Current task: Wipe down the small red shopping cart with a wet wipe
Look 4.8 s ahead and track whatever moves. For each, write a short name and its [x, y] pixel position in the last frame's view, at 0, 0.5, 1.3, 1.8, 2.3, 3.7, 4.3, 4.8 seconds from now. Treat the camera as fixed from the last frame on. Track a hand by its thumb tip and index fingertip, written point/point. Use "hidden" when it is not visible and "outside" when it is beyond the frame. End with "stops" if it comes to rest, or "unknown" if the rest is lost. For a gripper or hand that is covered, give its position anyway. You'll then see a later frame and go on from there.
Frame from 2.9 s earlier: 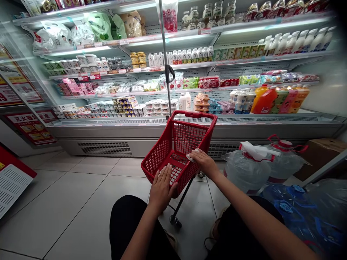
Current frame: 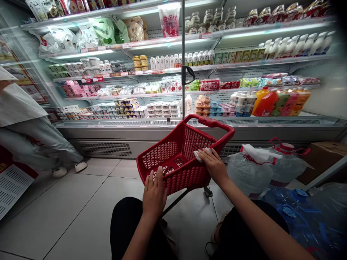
white wet wipe: [199, 155] [184, 165] [198, 160] [187, 167] [188, 176] [210, 179] [200, 180] [203, 178]
left hand: [166, 186]/[165, 169] [170, 188]/[171, 171] [164, 189]/[172, 174] [168, 186]/[174, 171] [180, 193]/[178, 172] [177, 181]/[185, 173] [187, 187]/[191, 172] [184, 183]/[192, 172]
right hand: [205, 160]/[196, 152] [193, 170]/[182, 163] [204, 167]/[195, 158] [194, 174]/[185, 167] [194, 184]/[183, 176] [219, 188]/[209, 176] [209, 188]/[198, 178] [209, 188]/[200, 175]

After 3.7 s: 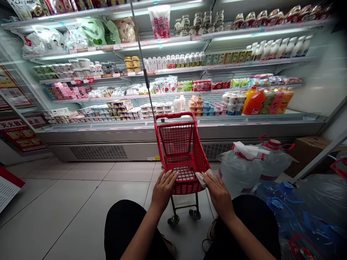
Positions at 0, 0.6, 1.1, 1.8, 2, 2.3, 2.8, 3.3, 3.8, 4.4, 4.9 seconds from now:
small red shopping cart: [181, 156] [178, 154] [178, 153] [178, 153] [178, 154] [178, 155] [177, 157] [173, 158] [171, 161] [169, 162] [169, 163]
white wet wipe: [203, 178] [193, 179] [196, 176] [197, 177] [193, 179] [202, 177] [200, 171] [202, 174] [198, 169] [201, 166] [202, 168]
left hand: [171, 182]/[178, 173] [181, 186]/[184, 172] [178, 183]/[185, 171] [177, 183]/[184, 167] [175, 177]/[182, 163] [168, 170]/[177, 158] [175, 173]/[185, 159] [174, 176]/[185, 162] [180, 178]/[187, 163] [169, 176]/[175, 163] [165, 180]/[170, 162]
right hand: [211, 186]/[202, 174] [202, 186]/[191, 177] [202, 186]/[193, 174] [203, 186]/[194, 175] [199, 188]/[188, 178] [209, 185]/[199, 176] [206, 181]/[197, 169] [209, 181]/[200, 172] [200, 178]/[193, 169] [203, 175]/[196, 164] [206, 177]/[198, 167]

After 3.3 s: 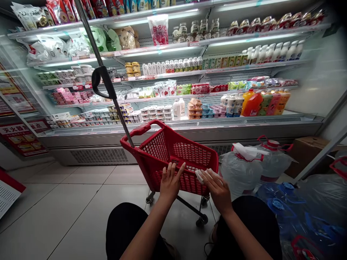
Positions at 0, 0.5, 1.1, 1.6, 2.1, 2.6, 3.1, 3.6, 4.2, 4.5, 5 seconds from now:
small red shopping cart: [173, 160] [171, 163] [170, 164] [169, 165] [169, 167] [169, 168] [170, 167] [171, 168] [173, 168] [175, 167] [177, 166]
white wet wipe: [202, 176] [198, 171] [200, 168] [202, 169] [171, 169] [194, 167] [171, 168] [181, 167] [145, 163] [144, 154] [149, 163]
left hand: [175, 178]/[185, 164] [181, 181]/[187, 165] [169, 179]/[175, 165] [166, 182]/[170, 164] [158, 179]/[161, 163] [158, 180]/[161, 162] [159, 180]/[162, 163] [134, 174]/[132, 157] [144, 173]/[141, 158] [145, 176]/[146, 156] [139, 168]/[147, 157]
right hand: [209, 183]/[200, 173] [200, 180]/[192, 170] [203, 177]/[196, 166] [206, 178]/[198, 168] [174, 178]/[166, 168] [200, 176]/[190, 165] [176, 177]/[166, 167] [183, 174]/[177, 164] [147, 165]/[143, 159] [142, 149]/[141, 145] [153, 162]/[149, 151]

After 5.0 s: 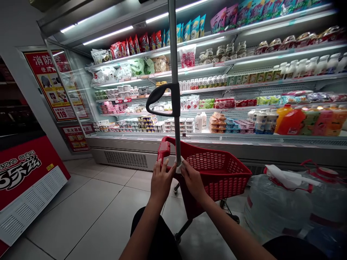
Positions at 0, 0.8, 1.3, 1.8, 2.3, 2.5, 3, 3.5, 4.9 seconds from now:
white wet wipe: [179, 168] [178, 156] [177, 162] [189, 173] [178, 175] [177, 173] [177, 173] [181, 176] [207, 173]
left hand: [168, 172]/[176, 163] [174, 171]/[174, 158] [174, 170]/[171, 154] [174, 171]/[168, 153] [174, 171]/[170, 154] [172, 172]/[170, 154] [171, 172]/[169, 153] [174, 173]/[166, 153] [181, 173]/[172, 156]
right hand: [182, 168]/[179, 158] [178, 153]/[184, 151] [180, 160]/[178, 153] [198, 179]/[188, 169] [186, 177]/[178, 170] [181, 172]/[174, 168] [180, 172]/[174, 169] [185, 177]/[179, 170] [208, 170]/[204, 170]

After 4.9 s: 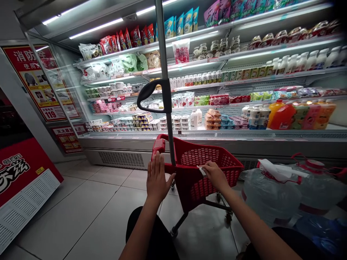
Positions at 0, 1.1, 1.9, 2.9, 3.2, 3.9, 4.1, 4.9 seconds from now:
small red shopping cart: [197, 171] [195, 173] [197, 178] [203, 190] [202, 185] [197, 175] [196, 175] [197, 172]
white wet wipe: [202, 170] [209, 176] [191, 178] [186, 194] [168, 152] [170, 151] [169, 153] [174, 147]
left hand: [175, 173]/[166, 155] [177, 179]/[183, 164] [180, 176]/[180, 167] [170, 169]/[167, 157] [168, 169]/[163, 155] [170, 170]/[166, 157] [168, 167]/[166, 156] [168, 167]/[166, 153]
right hand: [202, 168]/[199, 168] [213, 177]/[208, 171] [196, 178]/[192, 174] [190, 186]/[187, 188] [174, 153]/[169, 151] [176, 155]/[168, 151] [177, 155]/[168, 152] [179, 151]/[172, 148]

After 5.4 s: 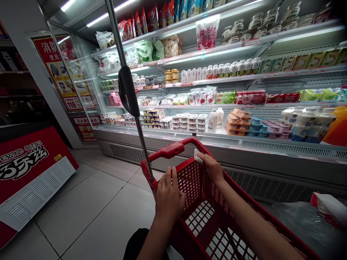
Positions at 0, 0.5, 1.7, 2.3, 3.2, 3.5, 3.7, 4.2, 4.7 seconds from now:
small red shopping cart: [218, 208] [218, 210] [220, 212] [221, 213] stops
white wet wipe: [197, 155] [185, 167] [190, 163] [194, 154] [169, 172] [172, 171] [176, 167] [180, 165] [170, 172]
left hand: [176, 191]/[176, 167] [178, 192]/[178, 168] [177, 193]/[180, 167] [177, 195]/[180, 168] [171, 194]/[167, 175] [168, 197]/[166, 172] stops
right hand: [202, 161]/[195, 155] [189, 167]/[186, 166] [193, 163]/[191, 161] [197, 156]/[194, 155] [175, 176]/[167, 171] [179, 174]/[171, 172] [182, 172]/[173, 169] [182, 170]/[175, 167] [178, 176]/[169, 173]

